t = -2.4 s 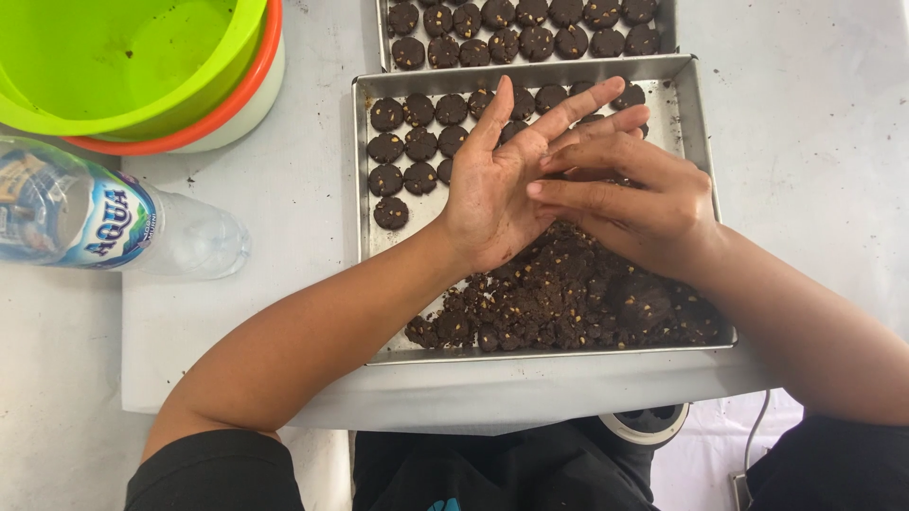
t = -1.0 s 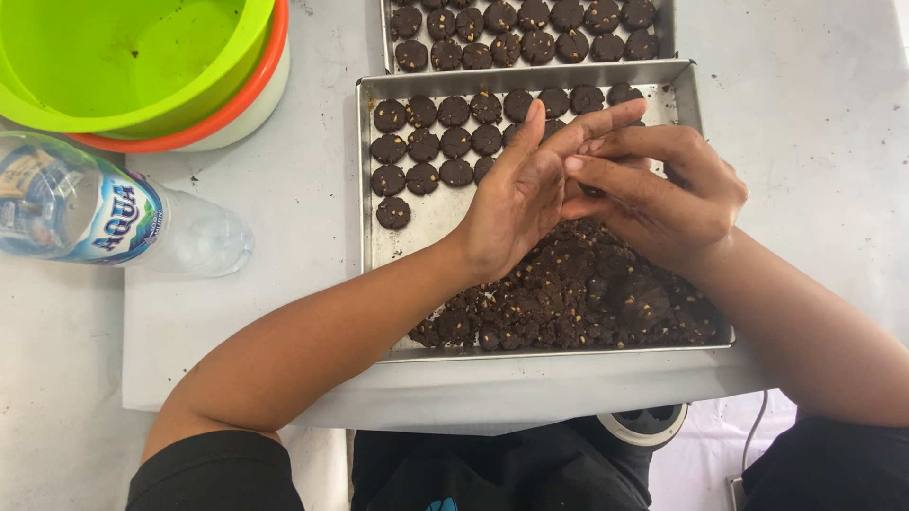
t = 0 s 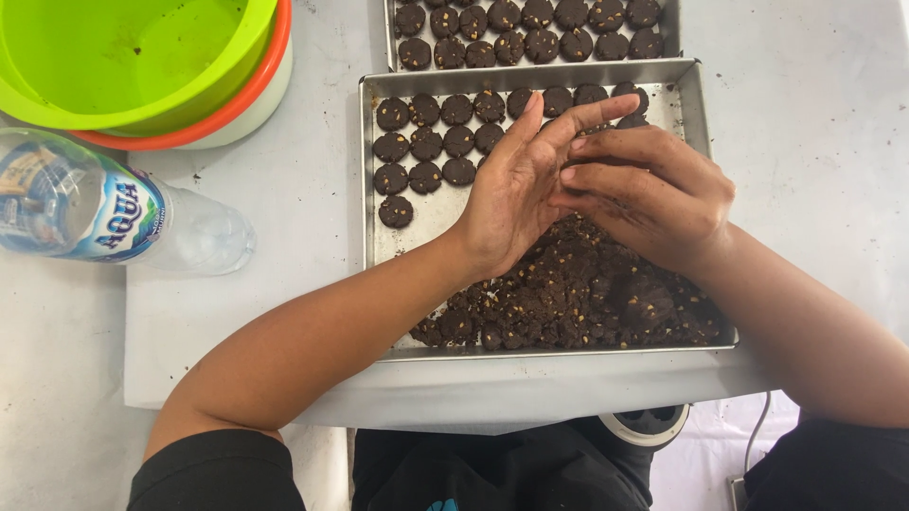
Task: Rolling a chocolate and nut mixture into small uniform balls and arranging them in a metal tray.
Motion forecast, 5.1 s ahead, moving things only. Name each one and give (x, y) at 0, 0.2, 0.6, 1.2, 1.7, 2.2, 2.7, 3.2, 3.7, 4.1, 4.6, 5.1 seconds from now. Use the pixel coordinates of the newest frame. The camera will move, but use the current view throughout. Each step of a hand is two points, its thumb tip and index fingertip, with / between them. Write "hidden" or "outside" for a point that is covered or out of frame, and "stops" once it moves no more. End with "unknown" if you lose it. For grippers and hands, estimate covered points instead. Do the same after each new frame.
left hand: (536, 96)/(637, 103) (537, 94)/(636, 105) (539, 95)/(638, 104) (506, 82)/(608, 81) (504, 77)/(612, 76) (497, 78)/(600, 73) (517, 84)/(621, 90) (526, 92)/(619, 101) (518, 76)/(606, 70) (518, 84)/(608, 86) (523, 87)/(626, 102) (530, 88)/(637, 113)
right hand: (555, 198)/(573, 175) (558, 185)/(565, 168) (563, 172)/(557, 166) (551, 192)/(531, 202) (552, 192)/(532, 202) (536, 212)/(527, 194) (540, 213)/(527, 191) (555, 234)/(507, 169) (545, 247)/(511, 169) (546, 233)/(509, 163) (554, 207)/(529, 204) (556, 196)/(535, 187)

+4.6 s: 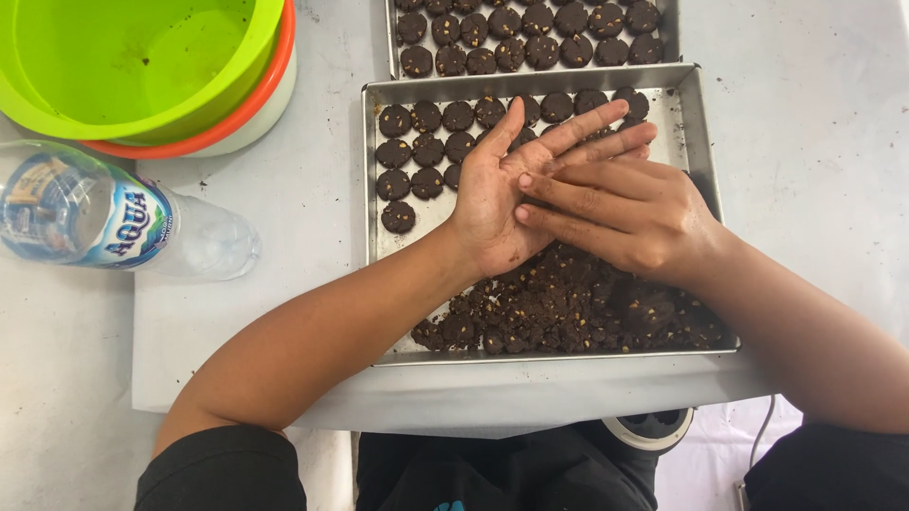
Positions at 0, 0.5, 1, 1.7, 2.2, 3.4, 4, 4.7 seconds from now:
left hand: (522, 96)/(625, 109) (529, 97)/(635, 120) (527, 96)/(632, 104) (541, 101)/(599, 83) (399, 200)/(362, 195) (496, 89)/(585, 88) (438, 52)/(569, 38) (487, 68)/(599, 73)
right hand: (554, 214)/(528, 211) (555, 203)/(534, 195) (556, 202)/(548, 195) (560, 180)/(554, 162) (554, 187)/(546, 167) (528, 192)/(523, 187) (536, 225)/(491, 186) (537, 194)/(488, 180)

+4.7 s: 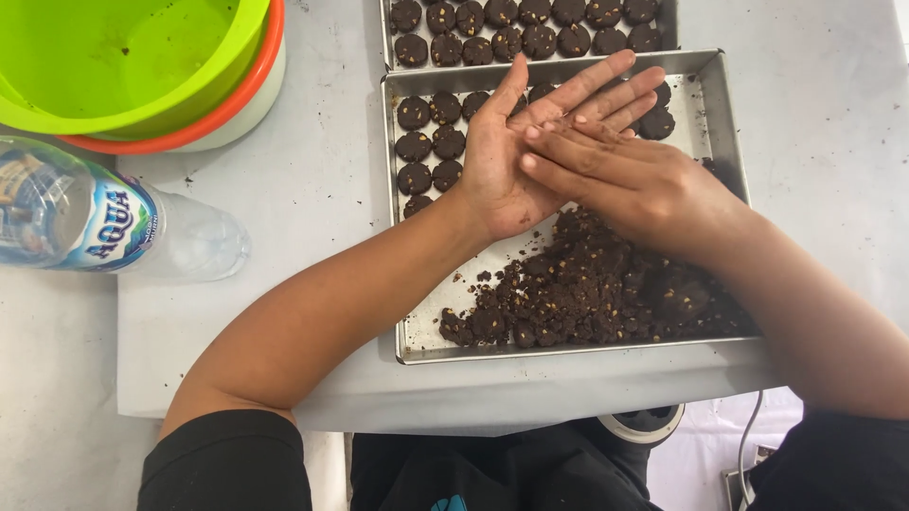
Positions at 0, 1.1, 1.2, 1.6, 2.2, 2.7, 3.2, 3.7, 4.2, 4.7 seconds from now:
left hand: (524, 50)/(633, 58) (521, 52)/(627, 50) (521, 51)/(626, 50) (536, 59)/(638, 64) (547, 64)/(646, 73) (566, 70)/(664, 94) (565, 72)/(664, 98) (546, 63)/(662, 82) (518, 56)/(639, 70) (527, 60)/(620, 59)
right hand: (574, 182)/(530, 167) (563, 178)/(544, 182) (566, 173)/(546, 184) (575, 166)/(565, 169) (567, 190)/(558, 188) (572, 181)/(554, 176) (566, 179)/(547, 180) (566, 191)/(541, 167) (573, 229)/(524, 182) (576, 194)/(540, 144)

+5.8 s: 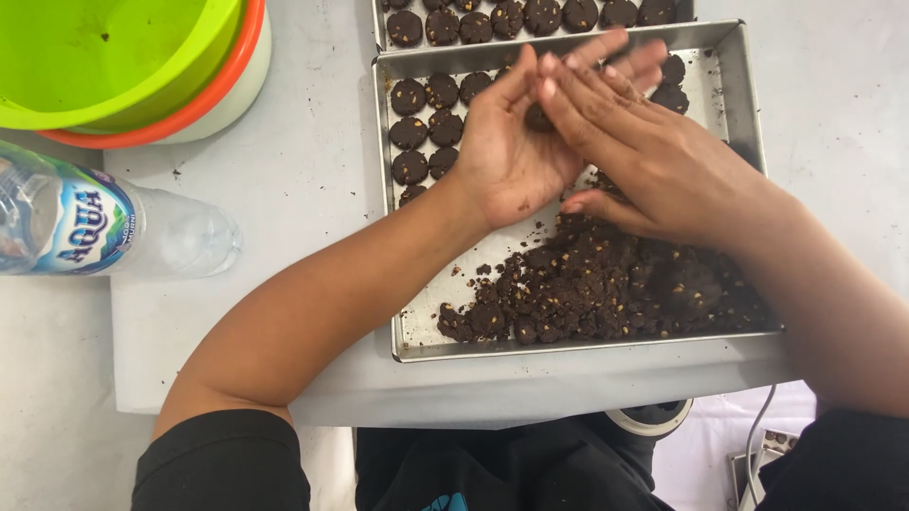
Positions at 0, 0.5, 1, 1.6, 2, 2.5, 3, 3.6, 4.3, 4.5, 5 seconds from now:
chocolate nut dough ball: (540, 118) hidden hidden (556, 171) (548, 155) (544, 155) (538, 147) (533, 130) hidden hidden hidden
left hand: (541, 44)/(630, 37) (547, 48)/(649, 57) (558, 51)/(660, 65) (554, 48)/(659, 64) (527, 28)/(653, 31) (527, 26)/(654, 28) (520, 48)/(638, 58) (512, 28)/(622, 31) (512, 31)/(624, 36) (534, 43)/(646, 66) (494, 22)/(626, 30)
right hand: (554, 223)/(538, 103) (553, 248)/(522, 155) (573, 187)/(549, 175) (560, 172)/(552, 164) (570, 151)/(566, 137) (567, 161)/(563, 146) (558, 236)/(532, 119) (559, 245)/(534, 117) (566, 262)/(526, 132) (558, 287)/(522, 146) (573, 298)/(516, 154)

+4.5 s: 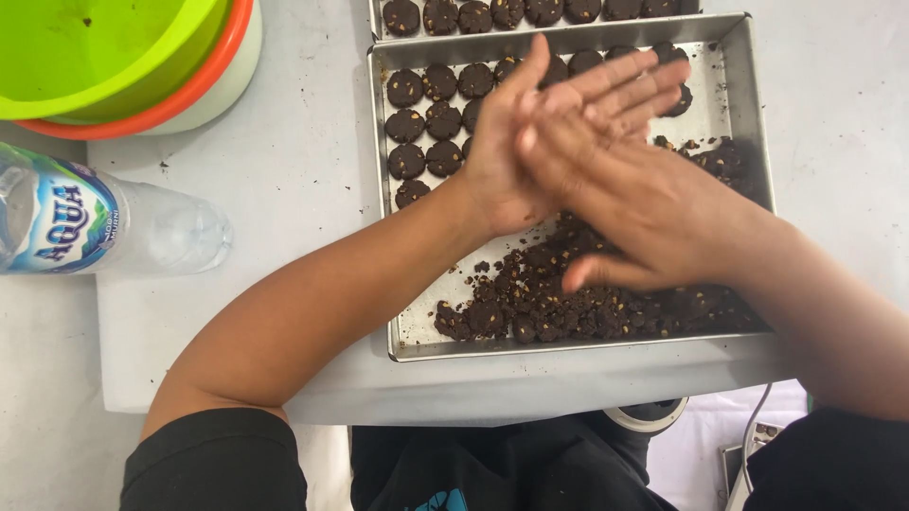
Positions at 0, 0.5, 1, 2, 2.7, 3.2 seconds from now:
chocolate nut dough ball: hidden hidden (556, 118) hidden (559, 159) (557, 162)
left hand: (540, 32)/(655, 58) (500, 9)/(636, 20) (537, 30)/(621, 59) (534, 23)/(644, 36) (545, 26)/(657, 52) (546, 29)/(653, 44)
right hand: (562, 286)/(527, 140) (578, 298)/(520, 148) (570, 251)/(556, 78) (587, 163)/(533, 149) (565, 155)/(555, 151) (570, 151)/(554, 157)

